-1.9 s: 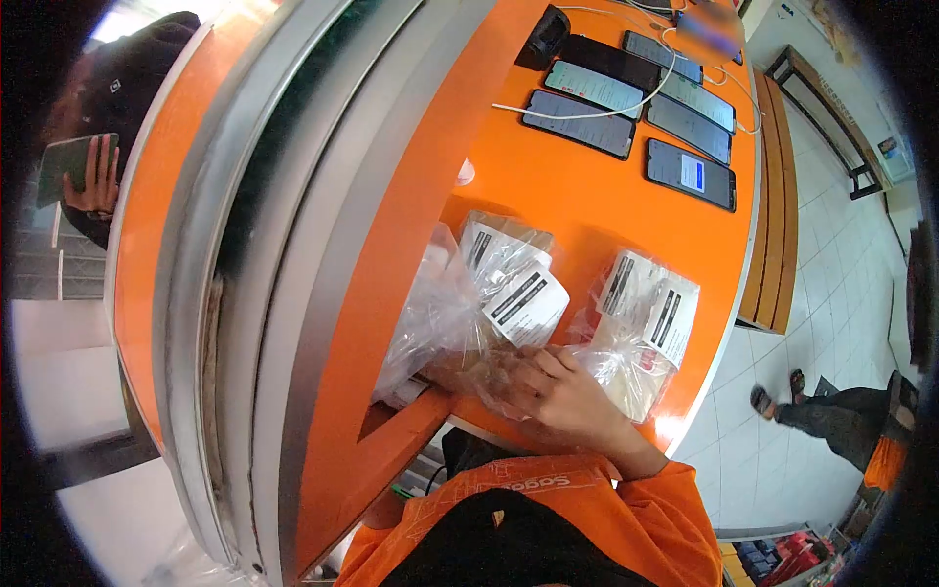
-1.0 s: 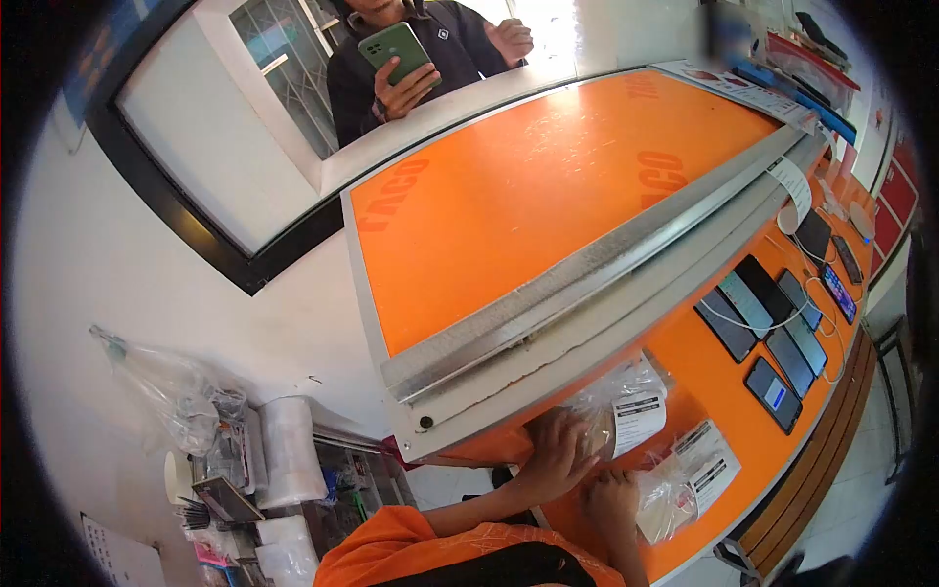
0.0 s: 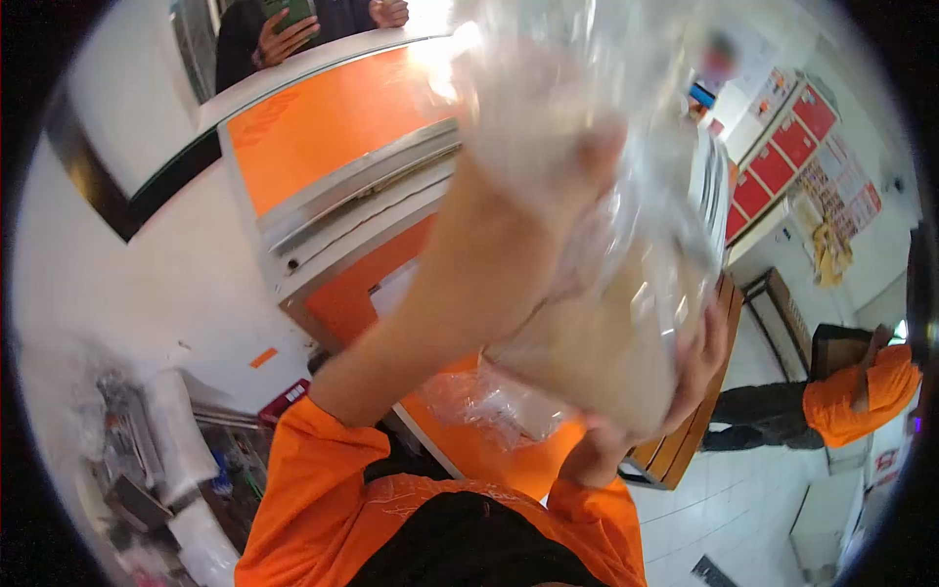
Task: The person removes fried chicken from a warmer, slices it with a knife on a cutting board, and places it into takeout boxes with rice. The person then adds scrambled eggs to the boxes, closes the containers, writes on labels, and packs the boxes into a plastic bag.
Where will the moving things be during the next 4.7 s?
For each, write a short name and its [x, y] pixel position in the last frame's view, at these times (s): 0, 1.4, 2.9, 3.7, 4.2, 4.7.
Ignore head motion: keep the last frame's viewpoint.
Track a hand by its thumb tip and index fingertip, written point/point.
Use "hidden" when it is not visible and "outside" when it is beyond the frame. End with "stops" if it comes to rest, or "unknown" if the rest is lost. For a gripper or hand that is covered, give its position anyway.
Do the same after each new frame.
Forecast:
left hand: [590, 147]/[587, 128] outside outside outside outside outside
right hand: [569, 413]/[690, 326] outside outside outside outside outside

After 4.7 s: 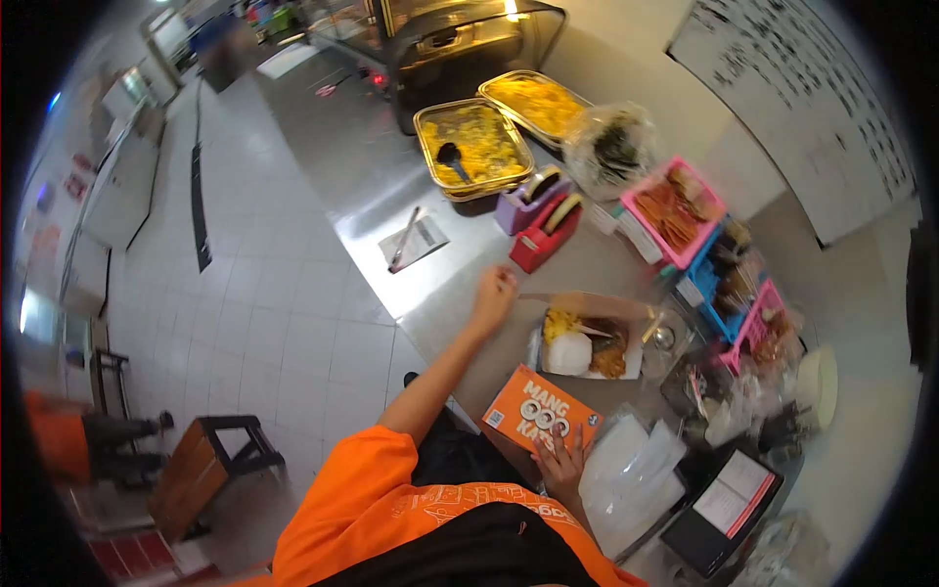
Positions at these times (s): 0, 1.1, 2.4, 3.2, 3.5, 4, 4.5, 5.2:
orange Mang Katsu takeout box: [540, 415] [561, 343] [572, 412] [585, 299] stops
orange Mang Katsu takeout box: [590, 340] [590, 340] [608, 307] [538, 374] [538, 365] [537, 373] [540, 373] [537, 380]
left hand: [511, 279]/[510, 268] [502, 277]/[507, 289] [562, 285]/[559, 280] [480, 335]/[462, 314] [501, 321]/[495, 306] [493, 350]/[503, 333] [503, 353]/[509, 331] [495, 399]/[511, 362]
right hand: [533, 457]/[537, 440] [543, 381]/[552, 365] [561, 452]/[573, 442] [643, 370]/[643, 358] [610, 360]/[615, 352] [595, 382]/[586, 380] [593, 379]/[592, 364] [551, 424]/[565, 386]

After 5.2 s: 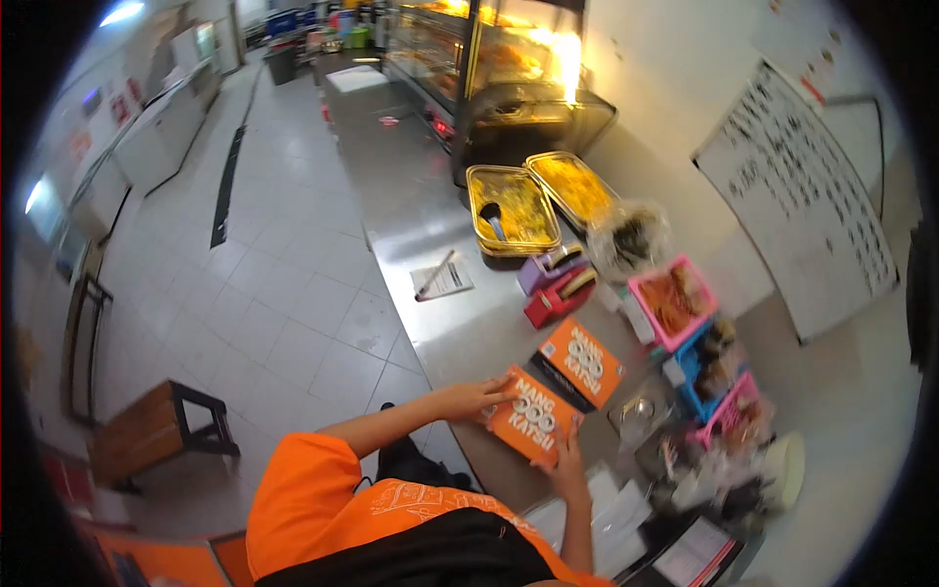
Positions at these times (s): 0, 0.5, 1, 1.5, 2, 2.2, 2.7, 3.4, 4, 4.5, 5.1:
orange Mang Katsu takeout box: [533, 417] [539, 411] [533, 413] [537, 374] [535, 374] [535, 371] [538, 370] [538, 370] [537, 378] [531, 385] [596, 355]
white paper receipt: [442, 277] [442, 277] [442, 277] [442, 277] [442, 277] [432, 274] [564, 344] [587, 384] [542, 395] [535, 404] [603, 367]
black pen: [434, 274] [434, 274] [434, 274] [434, 274] [434, 274] [447, 257] [436, 273] stops
left hand: [493, 426]/[514, 396] [508, 397]/[523, 382] [535, 307]/[533, 312] [520, 371]/[514, 388] [463, 309]/[465, 304] [460, 281]/[468, 266] [554, 305]/[548, 301] [518, 301]/[516, 312] [537, 346]/[541, 345] [524, 365]/[532, 334] [587, 334]/[604, 317]
right hand: [538, 458]/[558, 424] [530, 450]/[545, 424] [510, 443]/[528, 429] [518, 407]/[532, 392] [523, 406]/[519, 384] [512, 398]/[521, 376] [555, 378]/[583, 380] [581, 370]/[597, 367] [530, 401]/[549, 389] [529, 413]/[555, 407] [605, 395]/[638, 397]

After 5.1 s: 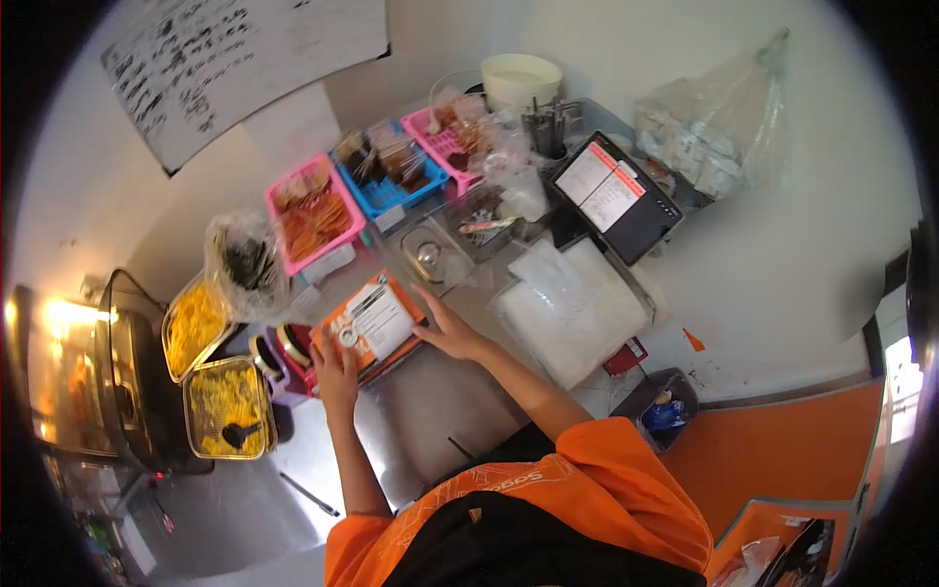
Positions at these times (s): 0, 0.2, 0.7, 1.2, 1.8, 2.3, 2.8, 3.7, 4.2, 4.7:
clear plastic carrier bag: hidden hidden [593, 309] [590, 285] [588, 288] [620, 278] [724, 288] [626, 417] [669, 538] outside
left hand: [347, 350]/[326, 327] [380, 318]/[357, 292] [610, 190]/[582, 179] [593, 189]/[580, 172] [581, 222]/[574, 202] [592, 341]/[590, 300] [625, 355]/[627, 344] [514, 403]/[505, 337] [600, 445]/[592, 399] [570, 513]/[567, 496]
right hand: [415, 329]/[417, 287] [537, 317]/[537, 300] [601, 336]/[602, 327] [598, 335]/[595, 331] [597, 340]/[591, 335] [625, 298]/[627, 307] [790, 264]/[788, 279] [684, 416]/[670, 408] [679, 498]/[681, 493] [681, 565]/[666, 571]

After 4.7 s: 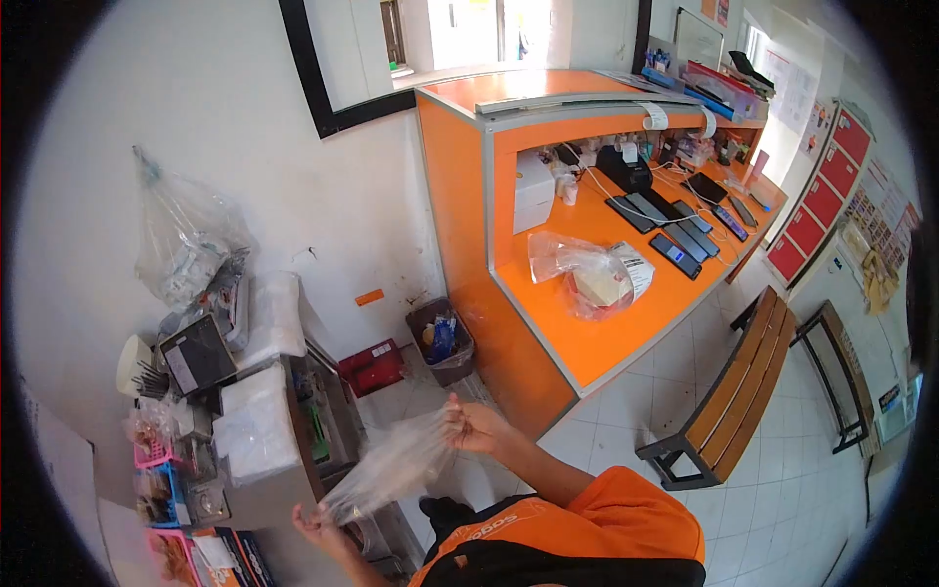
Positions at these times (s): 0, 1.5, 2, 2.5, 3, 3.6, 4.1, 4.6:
orange Mang Katsu takeout box: [216, 559] [216, 559] [216, 559] [216, 559] [216, 559] [216, 559] [216, 559] [197, 565]
white paper receipt: [211, 552] [211, 552] [211, 552] [211, 552] [211, 552] [211, 552] [211, 552] [189, 551]
clear plastic carrier bag: [389, 467] outside [193, 544] [163, 498] [214, 526] [267, 537] [216, 562] [216, 562]
left hand: [326, 506]/[311, 502] outside/[257, 575] [303, 561]/[300, 554] [149, 482]/[136, 475] [222, 542]/[210, 539] [301, 551]/[299, 546] outside outside
right hand: [437, 408]/[442, 425] [314, 543]/[301, 549] [188, 520]/[198, 533] [135, 447]/[134, 450] [224, 517]/[218, 525] [247, 506]/[250, 506] [180, 542]/[182, 546] [173, 529]/[197, 546]

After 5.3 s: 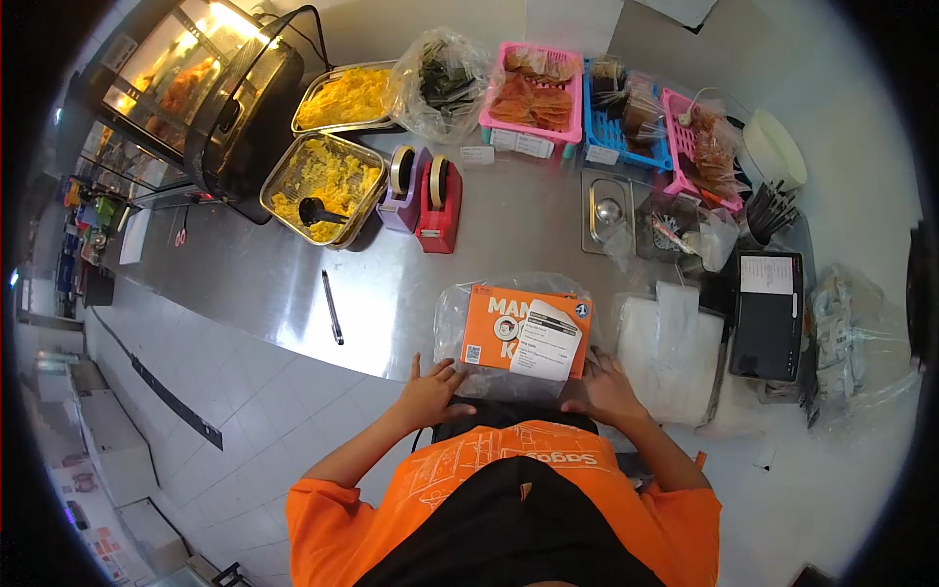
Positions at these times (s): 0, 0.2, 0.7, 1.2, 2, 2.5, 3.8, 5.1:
orange Mang Katsu takeout box: [527, 332] [527, 332] [523, 340] [528, 348] [497, 333] [515, 342] [525, 317] [550, 287]
clear plastic carrier bag: [506, 374] [507, 388] [586, 346] [548, 302] [510, 345] [482, 369] [520, 342] [557, 313]
left hand: [469, 403]/[463, 366] [456, 398]/[459, 385] [536, 386]/[585, 329] [548, 396]/[589, 341] [555, 366]/[549, 308] [564, 354]/[537, 294] [556, 339]/[512, 309] [569, 316]/[551, 306]
right hand: [564, 394]/[573, 358] [587, 394]/[592, 383] [608, 301]/[612, 296] [578, 281]/[580, 264] [558, 331]/[570, 308] [554, 354]/[581, 315] [458, 414]/[427, 392] [661, 222]/[663, 219]

